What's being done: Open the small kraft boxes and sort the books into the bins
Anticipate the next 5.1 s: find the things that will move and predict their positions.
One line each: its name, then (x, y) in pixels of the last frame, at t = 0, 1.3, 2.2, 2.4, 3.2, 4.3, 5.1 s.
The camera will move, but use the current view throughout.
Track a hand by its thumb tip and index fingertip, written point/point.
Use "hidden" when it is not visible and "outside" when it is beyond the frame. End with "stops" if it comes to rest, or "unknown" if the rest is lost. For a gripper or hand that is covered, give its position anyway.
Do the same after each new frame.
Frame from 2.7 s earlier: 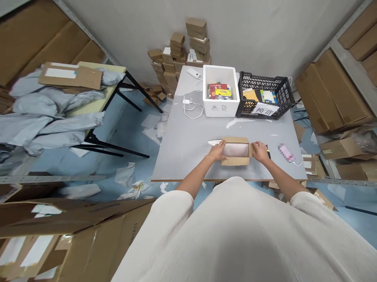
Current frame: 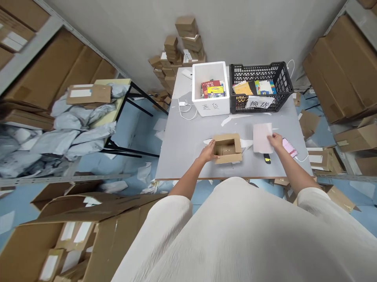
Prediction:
small kraft cardboard box: (227, 148) (225, 145) (197, 130) (195, 128) stops
white translucent wrapping sheet: (263, 138) (252, 145) (252, 145) (252, 145) (252, 145) (247, 140) (238, 145)
left hand: (220, 158)/(216, 140) (225, 159)/(228, 158) (198, 142)/(201, 139) (201, 141)/(204, 138) (243, 153)/(246, 150) (242, 149)/(243, 147) (231, 159)/(232, 154)
right hand: (267, 136)/(268, 137) (241, 155)/(237, 149) (212, 140)/(208, 134) (215, 139)/(212, 132) (257, 153)/(256, 149) (250, 147)/(245, 145) (243, 153)/(242, 150)

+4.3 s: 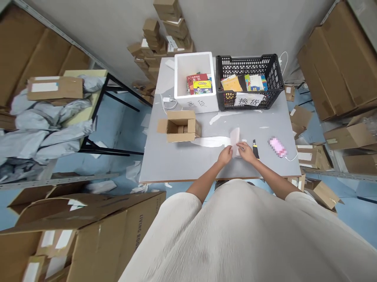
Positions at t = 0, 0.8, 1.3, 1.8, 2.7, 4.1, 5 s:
small pink book: hidden (224, 144) (223, 144) (232, 143) (228, 148) (230, 149) (232, 149)
white translucent wrapping sheet: (236, 141) (227, 145) (226, 145) (232, 138) (236, 144) (219, 148) (221, 150)
left hand: (231, 150)/(233, 147) (220, 160)/(221, 154) (223, 162)/(223, 154) (233, 154)/(236, 149) (224, 159)/(228, 152) (216, 162)/(219, 157) (217, 162)/(218, 159)
right hand: (239, 148)/(235, 145) (232, 153)/(232, 150) (230, 151)/(232, 151) (240, 145)/(241, 144) (238, 153)/(237, 149) (235, 154)/(237, 150) (239, 150)/(239, 146)

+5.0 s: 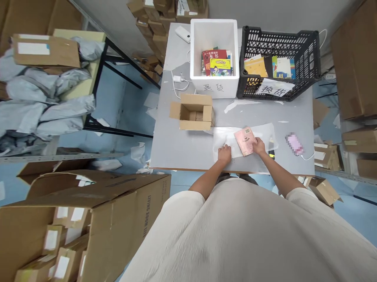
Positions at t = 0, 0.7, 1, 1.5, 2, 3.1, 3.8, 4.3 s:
small pink book: (246, 141) (262, 137) (266, 135) (264, 138) (266, 134) (264, 137) (253, 136) (233, 145)
white translucent wrapping sheet: (234, 142) (241, 140) (252, 136) (250, 135) (248, 138) (244, 142) (221, 140) (217, 134)
left hand: (229, 153)/(230, 150) (233, 146)/(234, 144) (256, 140)/(254, 136) (256, 140)/(257, 138) (251, 142)/(254, 140) (244, 142)/(245, 141) (216, 140)/(217, 137) (209, 136)/(210, 134)
right hand: (253, 143)/(253, 139) (270, 141)/(269, 137) (268, 141)/(267, 138) (267, 141)/(264, 140) (272, 138)/(271, 135) (271, 140)/(270, 137) (260, 138)/(261, 134) (225, 138)/(223, 139)

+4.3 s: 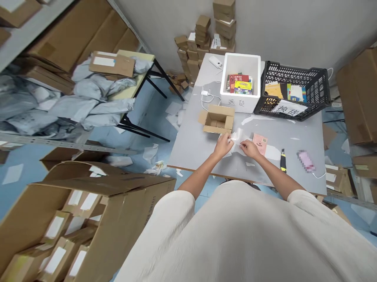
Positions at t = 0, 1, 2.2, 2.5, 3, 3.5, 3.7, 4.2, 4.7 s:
white translucent wrapping sheet: (235, 141) (230, 124) (224, 121) (218, 117) (220, 123) (227, 125) (224, 125) (203, 120) (218, 108)
left hand: (229, 142)/(231, 140) (227, 125)/(228, 123) (218, 111)/(216, 111) (212, 109)/(212, 113) (214, 123)/(216, 122) (222, 131)/(221, 131) (223, 133)/(223, 132) (208, 123)/(210, 122) (218, 113)/(216, 110)
right hand: (241, 146)/(239, 147) (230, 124)/(232, 121) (233, 123)/(231, 119) (215, 131)/(216, 122) (223, 127)/(221, 127) (224, 129)/(227, 135) (225, 132)/(227, 134) (223, 132)/(228, 137) unknown

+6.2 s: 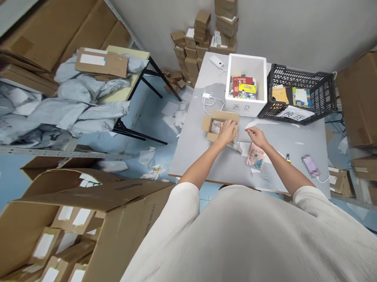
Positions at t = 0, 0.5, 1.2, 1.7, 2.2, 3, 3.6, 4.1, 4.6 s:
small pink book: (256, 156) (258, 156) (257, 155) (258, 154) (271, 160) (264, 160) (266, 160) (271, 160) (264, 157)
left hand: (232, 129)/(238, 126) (254, 156)/(258, 152) (257, 168)/(258, 164) (255, 167)/(258, 164) (258, 157)/(261, 153) (256, 168)/(258, 162) (259, 170)/(260, 164) (263, 169)/(264, 164) (259, 160)/(257, 158)
right hand: (247, 131)/(243, 131) (266, 157)/(263, 155) (262, 164)/(260, 162) (263, 160)/(263, 159) (278, 154)/(274, 153) (270, 166)/(270, 161) (271, 164)/(269, 162) (275, 161)/(274, 159) (270, 161)/(267, 159)

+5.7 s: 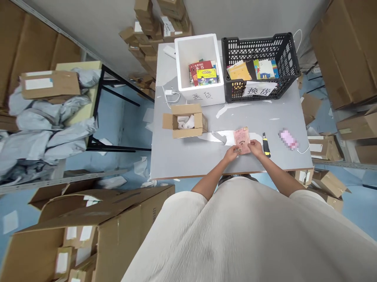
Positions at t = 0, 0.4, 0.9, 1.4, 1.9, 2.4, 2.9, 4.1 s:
small pink book: (242, 140) (239, 142) (238, 143) (239, 140) (242, 130) (228, 111) (198, 68) (198, 68)
white translucent wrapping sheet: (186, 121) (186, 121) (186, 121) (186, 121) (186, 121) (186, 121) (186, 121) (195, 118)
left hand: (241, 151)/(240, 147) (236, 145)/(237, 147) unknown
right hand: (248, 144)/(248, 143) (243, 146)/(242, 145) (247, 152)/(246, 146) (247, 147)/(245, 147) (252, 137)/(250, 136) (235, 123)/(235, 118) (215, 112)/(217, 108) (205, 127)/(204, 119)

